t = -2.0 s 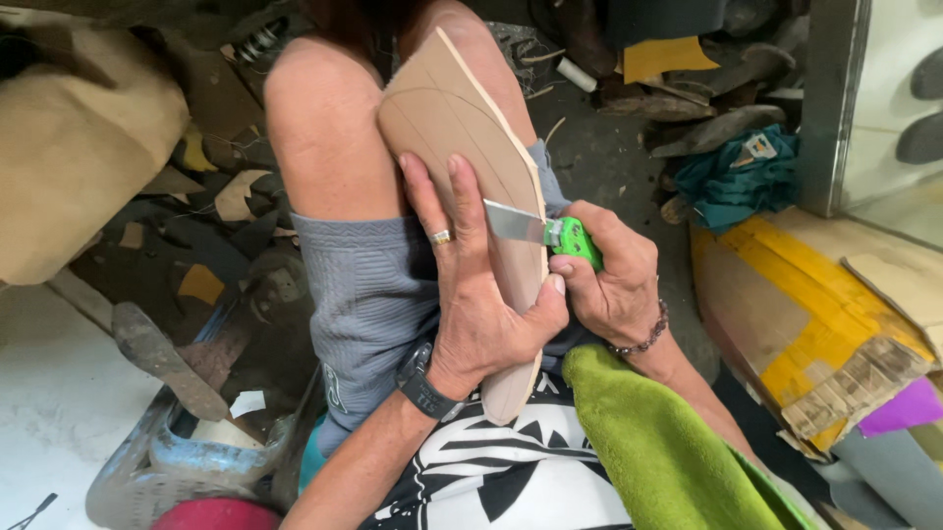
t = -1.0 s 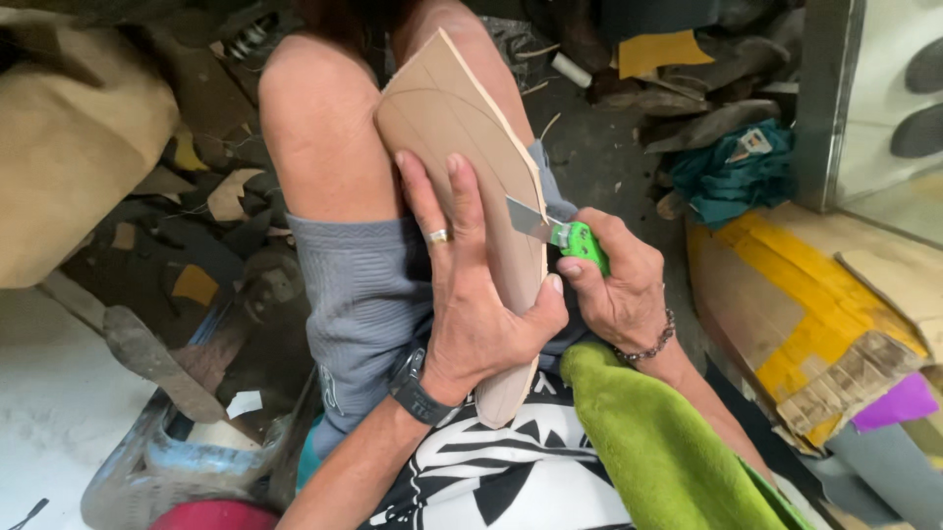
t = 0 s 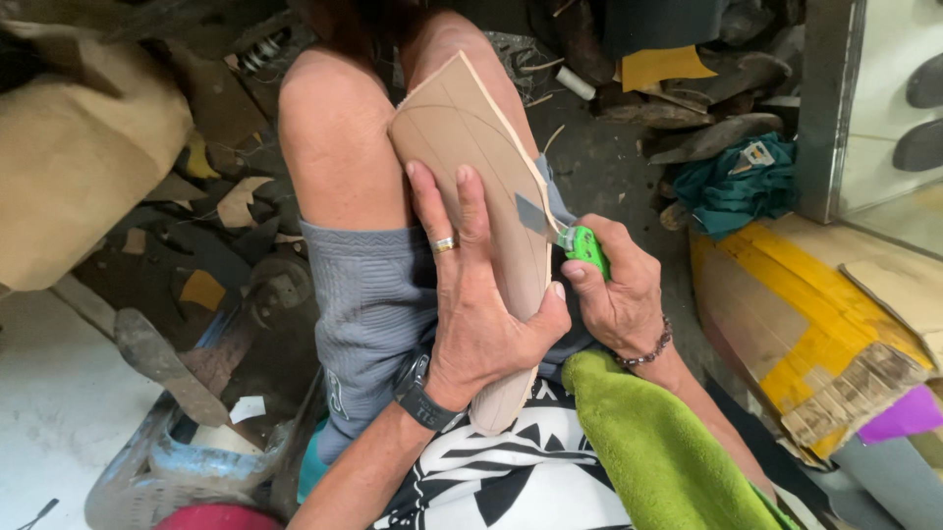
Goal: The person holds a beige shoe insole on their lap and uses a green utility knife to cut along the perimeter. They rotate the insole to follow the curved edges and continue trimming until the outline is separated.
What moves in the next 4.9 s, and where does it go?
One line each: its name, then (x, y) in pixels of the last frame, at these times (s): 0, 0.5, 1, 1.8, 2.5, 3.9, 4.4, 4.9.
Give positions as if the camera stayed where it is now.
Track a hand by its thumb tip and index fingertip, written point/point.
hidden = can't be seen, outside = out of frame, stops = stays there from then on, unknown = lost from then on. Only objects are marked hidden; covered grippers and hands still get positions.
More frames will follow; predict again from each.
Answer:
beige shoe insole: (500, 233) (497, 233) (496, 233) (500, 238) (501, 233) (497, 234) (530, 281) (521, 335)
green utility knife: (572, 241) (565, 232) (559, 217) (566, 223) (582, 223) (552, 180) (628, 230) (595, 293)
left hand: (556, 295)/(463, 183) (554, 298)/(463, 186) (550, 297)/(460, 188) (559, 297)/(465, 190) (561, 297)/(469, 190) (554, 304)/(466, 193) (551, 357)/(542, 230) (581, 362)/(527, 242)
right hand: (575, 273)/(580, 236) (569, 265)/(572, 226) (559, 248)/(565, 211) (565, 249)/(569, 218) (585, 249)/(586, 223) (562, 209)/(560, 175) (642, 260)/(600, 241) (605, 326)/(592, 289)

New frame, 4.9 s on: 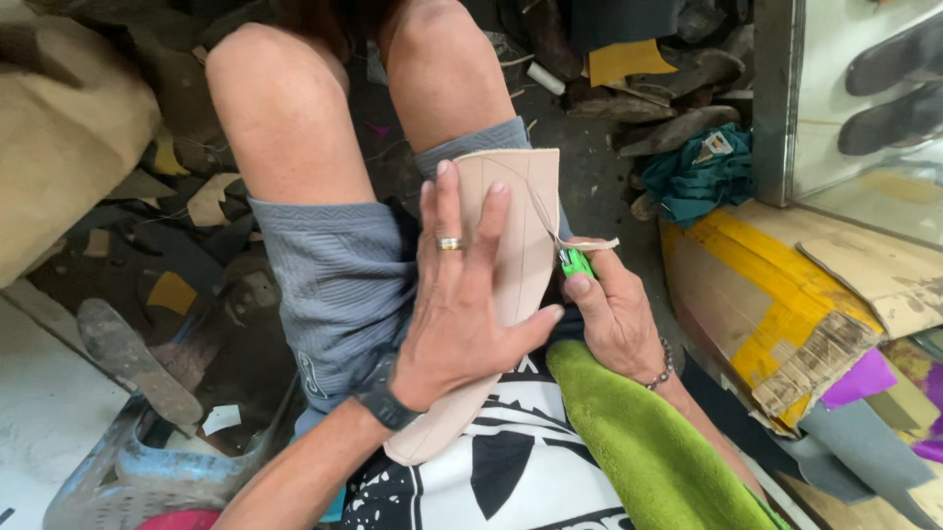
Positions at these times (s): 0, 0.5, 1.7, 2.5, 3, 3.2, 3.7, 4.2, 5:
green utility knife: (569, 258) (586, 275) (601, 295) (608, 301) (615, 301) (608, 301) (593, 281) (586, 266) (591, 260)
left hand: (557, 322)/(500, 198) (554, 294)/(503, 198) (563, 293)/(523, 195) (559, 294)/(524, 196) (560, 299)/(524, 195) (561, 296)/(522, 194) (557, 292)/(518, 193) stops
right hand: (579, 286)/(566, 256) (593, 305)/(589, 273) (605, 319)/(599, 297) (611, 329)/(607, 303) (617, 327)/(617, 302) (609, 330)/(607, 301) (594, 307)/(595, 281) (587, 290)/(586, 262) (590, 283)/(591, 254)

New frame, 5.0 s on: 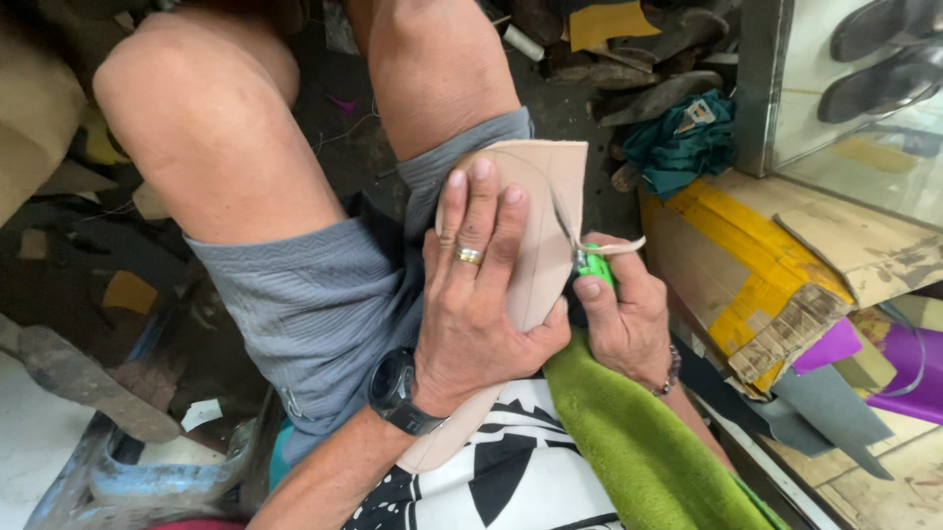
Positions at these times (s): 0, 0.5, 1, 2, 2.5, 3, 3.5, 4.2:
green utility knife: (588, 261) (597, 269) (587, 246) (592, 247) (596, 261) (604, 212) (671, 102) (589, 313)
left hand: (556, 297)/(517, 202) (563, 302)/(539, 211) (550, 289)/(524, 200) (551, 303)/(531, 202) (552, 306)/(537, 206) (547, 308)/(543, 206) (558, 322)/(545, 213) (559, 308)/(536, 206)
right hand: (590, 288)/(586, 252) (601, 295)/(596, 266) (589, 269)/(581, 242) (594, 270)/(585, 250) (601, 286)/(589, 256) (587, 222)/(581, 204) (670, 116)/(642, 131) (590, 345)/(591, 306)

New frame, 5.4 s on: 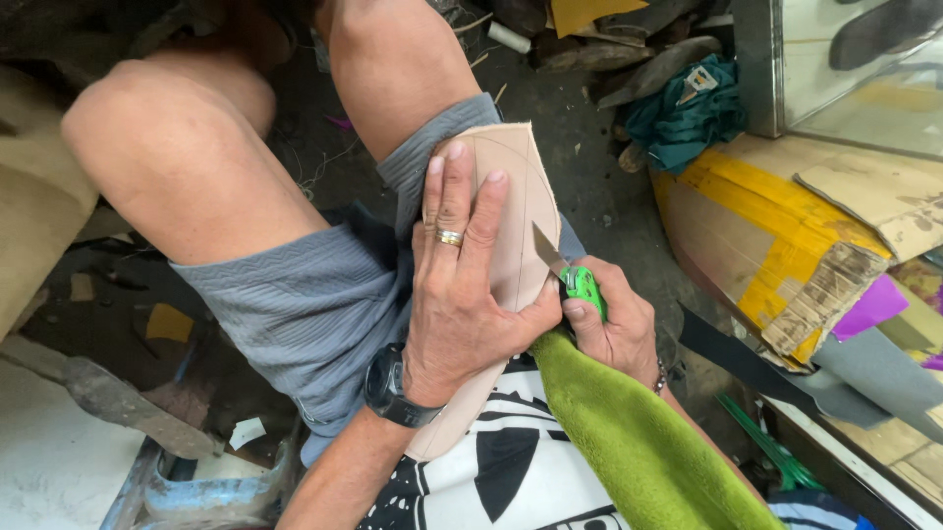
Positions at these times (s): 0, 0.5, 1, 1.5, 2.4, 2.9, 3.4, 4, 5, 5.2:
green utility knife: (575, 280) (568, 263) (569, 260) (574, 258) (578, 267) (572, 255) (571, 243) (572, 234) (584, 239) (584, 238)
right hand: (576, 313)/(574, 275) (570, 294)/(566, 256) (572, 291)/(572, 254) (578, 286)/(573, 253) (586, 296)/(577, 267) (578, 283)/(572, 250) (576, 266)/(566, 240) (574, 255)/(565, 231) (593, 264)/(566, 250) (592, 262)/(564, 240)

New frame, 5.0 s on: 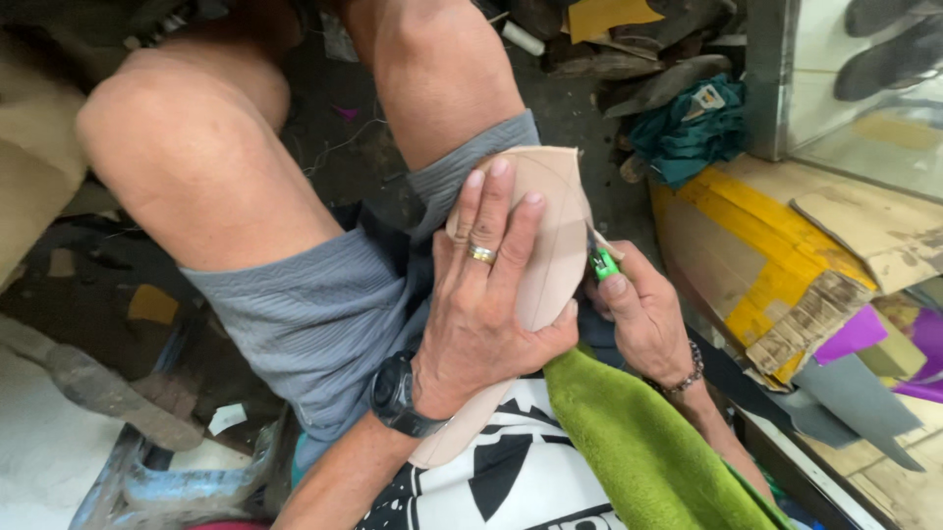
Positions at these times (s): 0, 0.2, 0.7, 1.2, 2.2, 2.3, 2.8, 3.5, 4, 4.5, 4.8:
beige shoe insole: (504, 294) (503, 295) (506, 297) (500, 292) (493, 306) (476, 291) (465, 292) (467, 284) (463, 282) stops
green utility knife: (601, 261) (601, 260) (603, 248) (593, 223) (616, 268) (606, 268) (602, 264) (603, 273) (599, 249) stops
left hand: (562, 299)/(536, 207) (561, 302)/(535, 206) (562, 303)/(543, 212) (560, 303)/(529, 205) (547, 348)/(594, 252) (531, 335)/(582, 251) (584, 283)/(569, 222) (590, 276)/(564, 205) (570, 271)/(558, 205) stops
right hand: (611, 288)/(581, 268) (610, 286)/(579, 258) (609, 270)/(584, 249) (597, 247)/(575, 223) (613, 300)/(595, 276) (604, 299)/(588, 265) (603, 292)/(587, 263) (604, 298)/(594, 269) (598, 272)/(592, 246) (597, 279)/(588, 259) (603, 275)/(593, 259)

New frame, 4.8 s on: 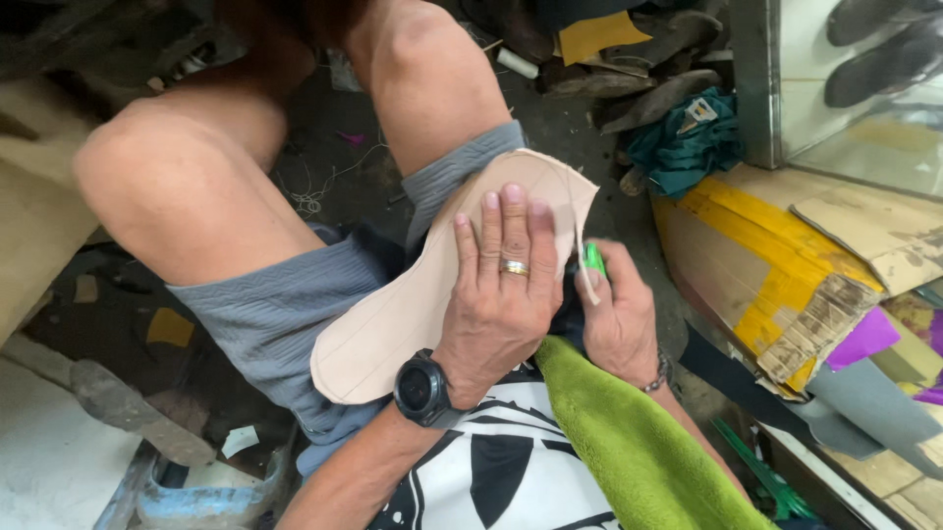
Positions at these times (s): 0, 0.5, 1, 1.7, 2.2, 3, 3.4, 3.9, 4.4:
beige shoe insole: (446, 284) (447, 287) (439, 288) (443, 285) (442, 284) (437, 288) (445, 300) (429, 298) (425, 295)
green utility knife: (591, 258) (592, 257) (631, 201) (587, 269) (588, 263) (576, 231) (601, 279) (597, 271) (585, 278)
left hand: (557, 271)/(543, 214) (553, 271)/(546, 223) (544, 282)/(548, 235) (545, 286)/(550, 231) (556, 285)/(549, 231) (544, 275)/(542, 233) (557, 335)/(578, 286) (567, 327)/(585, 283) (559, 303)/(543, 235)
right hand: (590, 278)/(582, 264) (594, 279)/(586, 260) (640, 224)/(602, 212) (591, 295)/(579, 273) (591, 285)/(581, 264) (576, 253)/(572, 230) (604, 304)/(593, 274) (602, 298)/(583, 272) (585, 305)/(581, 272)

